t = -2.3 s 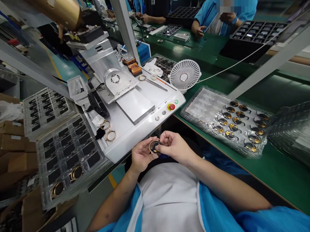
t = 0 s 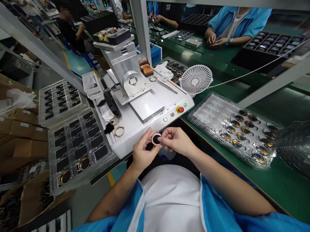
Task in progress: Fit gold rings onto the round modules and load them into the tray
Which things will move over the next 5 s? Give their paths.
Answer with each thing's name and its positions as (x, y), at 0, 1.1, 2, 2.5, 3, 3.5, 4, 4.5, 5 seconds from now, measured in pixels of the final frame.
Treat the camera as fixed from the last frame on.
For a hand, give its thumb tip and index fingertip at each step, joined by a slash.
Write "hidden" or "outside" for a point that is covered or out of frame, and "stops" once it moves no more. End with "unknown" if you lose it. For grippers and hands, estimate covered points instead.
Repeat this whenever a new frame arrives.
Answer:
gold ring with round black module: (156, 139) hidden hidden hidden hidden hidden outside outside hidden
gold watch case ring: hidden (122, 42) (122, 42) (123, 45) (153, 33) (181, 122) (171, 137) (167, 144) (165, 148)
gold watch case ring: (83, 164) (83, 164) (82, 161) (85, 90) (127, 37) (123, 16) stops
round module with flex cable: (243, 113) (243, 113) (243, 113) (243, 113) (243, 113) (243, 113) (243, 113) (243, 113) (248, 105)
left hand: (161, 146)/(150, 128) (168, 150)/(170, 143) (85, 162)/(88, 162) (88, 101)/(89, 103) (130, 43)/(128, 51) (129, 85)/(123, 68) (168, 145)/(165, 136) (169, 145)/(166, 137) (166, 149)/(164, 142)

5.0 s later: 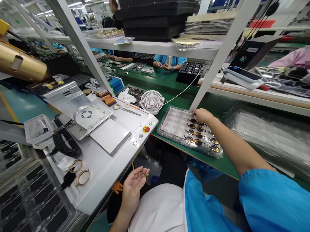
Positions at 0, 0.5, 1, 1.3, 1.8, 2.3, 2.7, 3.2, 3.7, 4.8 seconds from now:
gold watch case ring: (142, 176) (149, 176) (133, 179) (130, 188) (145, 179) (146, 184) (140, 179) (135, 179) (136, 179) (124, 172)
round module with flex cable: (195, 112) (149, 158) (136, 161) (132, 165) (137, 156) (144, 158) (145, 160) (137, 178) (137, 178) (125, 172)
left hand: (143, 177)/(142, 169) (150, 186)/(145, 158) (132, 185)/(134, 164) (127, 195)/(129, 167) (150, 188)/(138, 163) (151, 192)/(144, 168) (144, 187)/(138, 168) (139, 189)/(131, 171) (139, 190)/(130, 173) (124, 177)/(121, 166)
right hand: (190, 113)/(192, 113) (149, 157)/(144, 154) (133, 147)/(136, 148) (129, 131)/(131, 128) (132, 164)/(132, 161) (137, 165)/(141, 162) (138, 166)/(145, 164) (133, 183)/(142, 171) (134, 183)/(140, 170) (127, 140)/(135, 142)

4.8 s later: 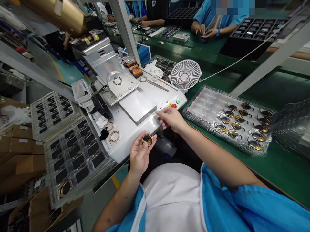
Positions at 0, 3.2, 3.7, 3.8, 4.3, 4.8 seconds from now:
gold watch case ring: hidden (99, 49) (102, 50) (102, 48) (128, 24) (177, 120)
gold watch case ring: (64, 189) (72, 158) (52, 50) (60, 38) (103, 43) (96, 29)
left hand: (147, 143)/(145, 134) (73, 163)/(78, 163) (75, 68)/(75, 70) (76, 53)/(78, 55) (113, 55)/(112, 56) (121, 99)/(109, 74)

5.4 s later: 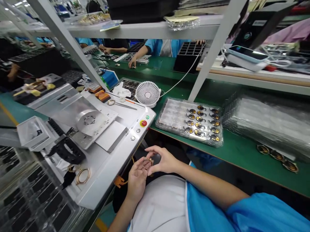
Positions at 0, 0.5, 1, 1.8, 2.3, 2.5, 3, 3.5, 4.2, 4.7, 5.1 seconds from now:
gold watch case ring: (147, 164) (146, 168) (147, 171) (138, 186) (129, 186) (130, 187) (146, 179) (147, 179) (134, 175) (135, 176) (135, 177)
round module with flex cable: (192, 111) (192, 111) (192, 109) (120, 177) (107, 179) (106, 175) (113, 168) (121, 170) (123, 182) (130, 180) (130, 181)
left hand: (146, 170)/(143, 159) (146, 169)/(143, 160) (146, 172)/(145, 164) (138, 198)/(134, 162) (128, 194)/(129, 164) (134, 196)/(125, 166) (153, 185)/(138, 162) (153, 185)/(143, 164) (138, 184)/(129, 168) (141, 186)/(129, 170) (140, 187)/(128, 171)
right hand: (147, 178)/(144, 153) (180, 114)/(185, 115) (187, 109)/(192, 109) (142, 159)/(137, 163) (125, 128)/(128, 128) (127, 130)/(132, 128) (134, 157)/(136, 159) (137, 162)/(140, 159) (131, 179)/(141, 168) (135, 179)/(140, 169) (129, 182)/(139, 168)

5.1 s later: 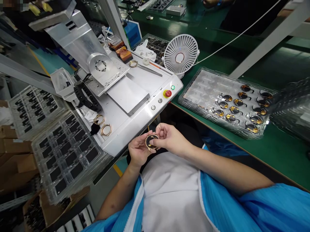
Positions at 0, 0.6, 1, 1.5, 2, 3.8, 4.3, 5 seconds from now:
gold watch case ring: (152, 142) (141, 142) (132, 141) (138, 136) (141, 136) hidden hidden hidden
round module with flex cable: (152, 142) (141, 142) (132, 141) (138, 136) (141, 136) hidden hidden hidden
clear plastic compartment tray: (67, 153) (67, 153) (67, 153) (67, 153) (67, 153) outside (12, 112) outside
left hand: (155, 151)/(145, 135) (151, 147)/(142, 134) (146, 145)/(134, 127) (151, 139)/(135, 124) (151, 139)/(138, 125) (38, 138)/(31, 134) (55, 109)/(52, 110) (60, 121)/(63, 121)
right hand: (147, 144)/(157, 134) (141, 144)/(153, 139) (144, 92)/(151, 93) (142, 136)/(151, 134) (145, 135)/(152, 135) unknown

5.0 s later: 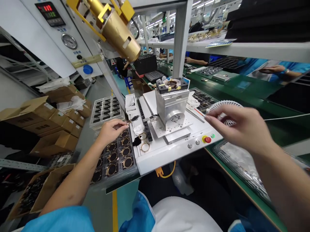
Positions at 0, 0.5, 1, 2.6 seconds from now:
gold watch case ring: (172, 83) (171, 85) (221, 104) (211, 146)
gold watch case ring: (127, 122) (145, 104) (170, 82) (180, 81)
left hand: (127, 126)/(126, 126) (142, 114)/(142, 114) (171, 84)/(172, 85) (182, 152)/(186, 140)
right hand: (206, 119)/(207, 121) (171, 88)/(166, 84) (214, 113)/(212, 102) (205, 150)/(209, 134)

